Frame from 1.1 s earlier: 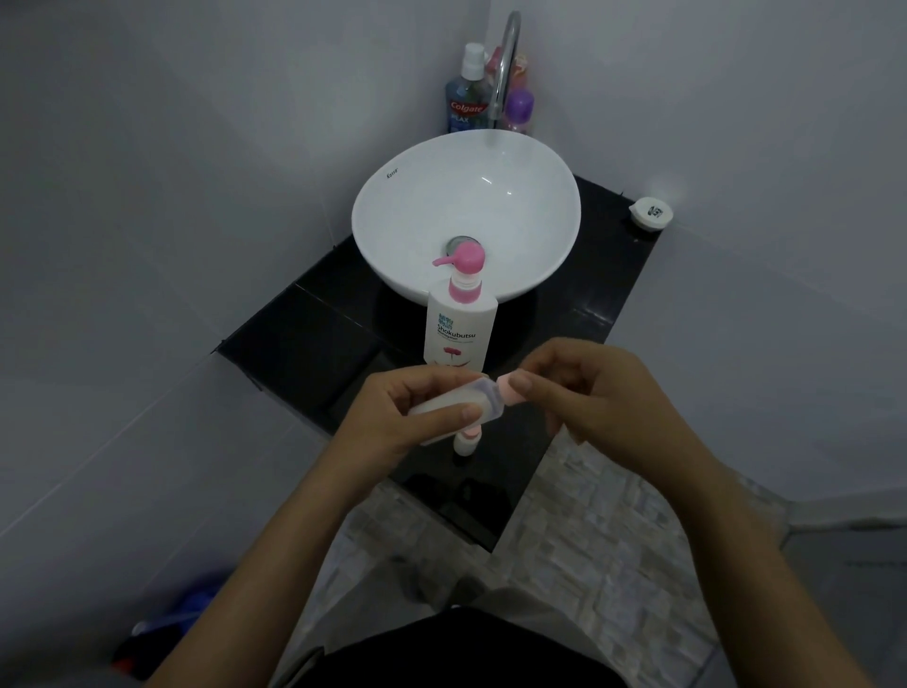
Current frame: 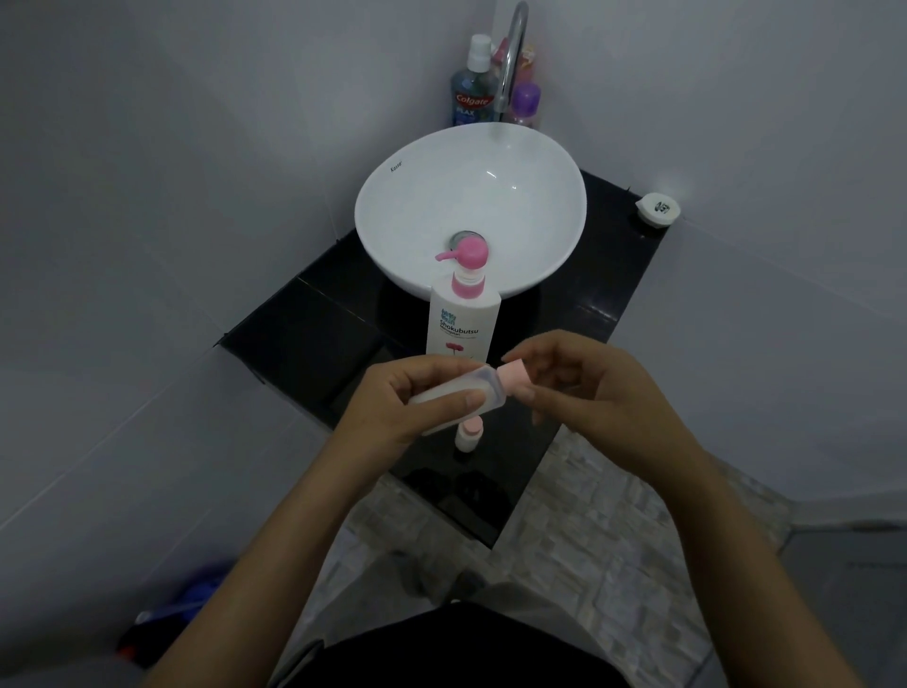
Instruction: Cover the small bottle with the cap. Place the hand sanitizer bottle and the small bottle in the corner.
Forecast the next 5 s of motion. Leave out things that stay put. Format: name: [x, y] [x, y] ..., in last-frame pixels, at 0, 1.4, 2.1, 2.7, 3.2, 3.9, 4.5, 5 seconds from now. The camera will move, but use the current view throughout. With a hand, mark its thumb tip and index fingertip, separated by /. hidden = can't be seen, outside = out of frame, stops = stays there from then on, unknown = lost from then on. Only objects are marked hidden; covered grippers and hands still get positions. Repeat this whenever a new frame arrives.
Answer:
white pump bottle with pink pump: [463, 315] [463, 315] [463, 315] [463, 315] [459, 317] [289, 288] [232, 273] [230, 267]
small bottle with pink cap: [468, 394] [436, 409] [432, 423] stops
left hand: [477, 393]/[490, 366] [444, 417]/[446, 383] [434, 440]/[437, 404] [432, 331]/[427, 283] [440, 331]/[443, 291] [285, 309]/[263, 283] [227, 289]/[207, 275] [219, 277]/[201, 266]
right hand: [511, 386]/[503, 361] [500, 372]/[502, 358] [517, 395]/[515, 393] [490, 338]/[505, 304] [474, 332]/[474, 297] [319, 290]/[298, 264] [254, 262]/[234, 245] [252, 248]/[228, 230]

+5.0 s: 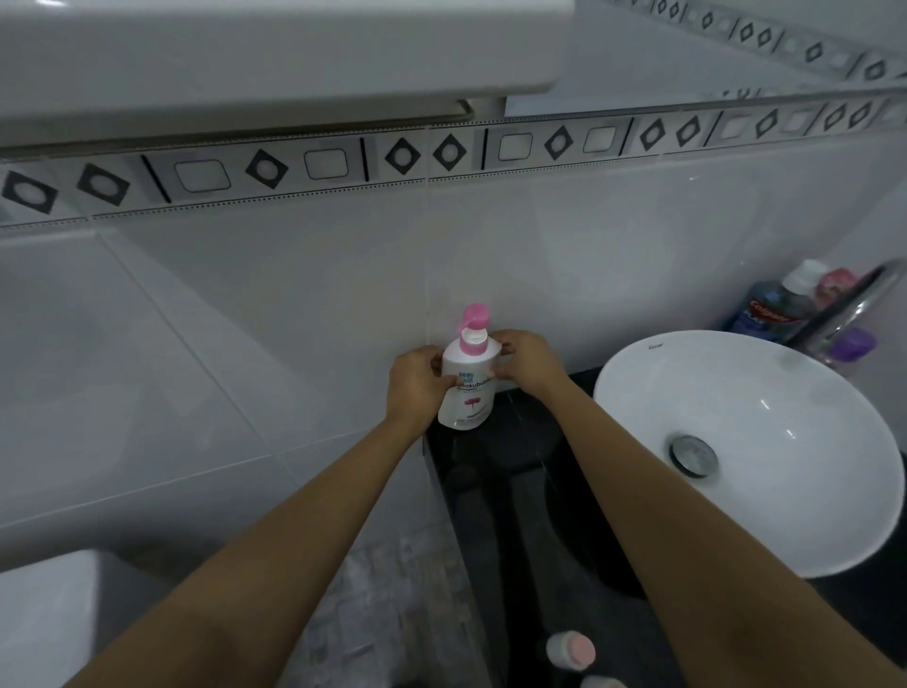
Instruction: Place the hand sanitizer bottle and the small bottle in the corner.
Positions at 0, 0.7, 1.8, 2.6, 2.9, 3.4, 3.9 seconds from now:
small bottle with pink cap: [570, 651] [570, 651] [568, 651] [461, 436] [455, 431] [462, 427] [463, 426]
small bottle with pink cap: [602, 682] [602, 682] outside [494, 431] [488, 425] stops
left hand: [459, 382]/[451, 365] [465, 432]/[451, 402] [564, 674]/[580, 647] [467, 446]/[459, 432] stops
right hand: [497, 372]/[486, 346] [514, 396]/[526, 377] outside/[608, 683] [496, 437]/[496, 430] [490, 427]/[492, 424] [487, 428]/[489, 430] [489, 434]/[491, 431]

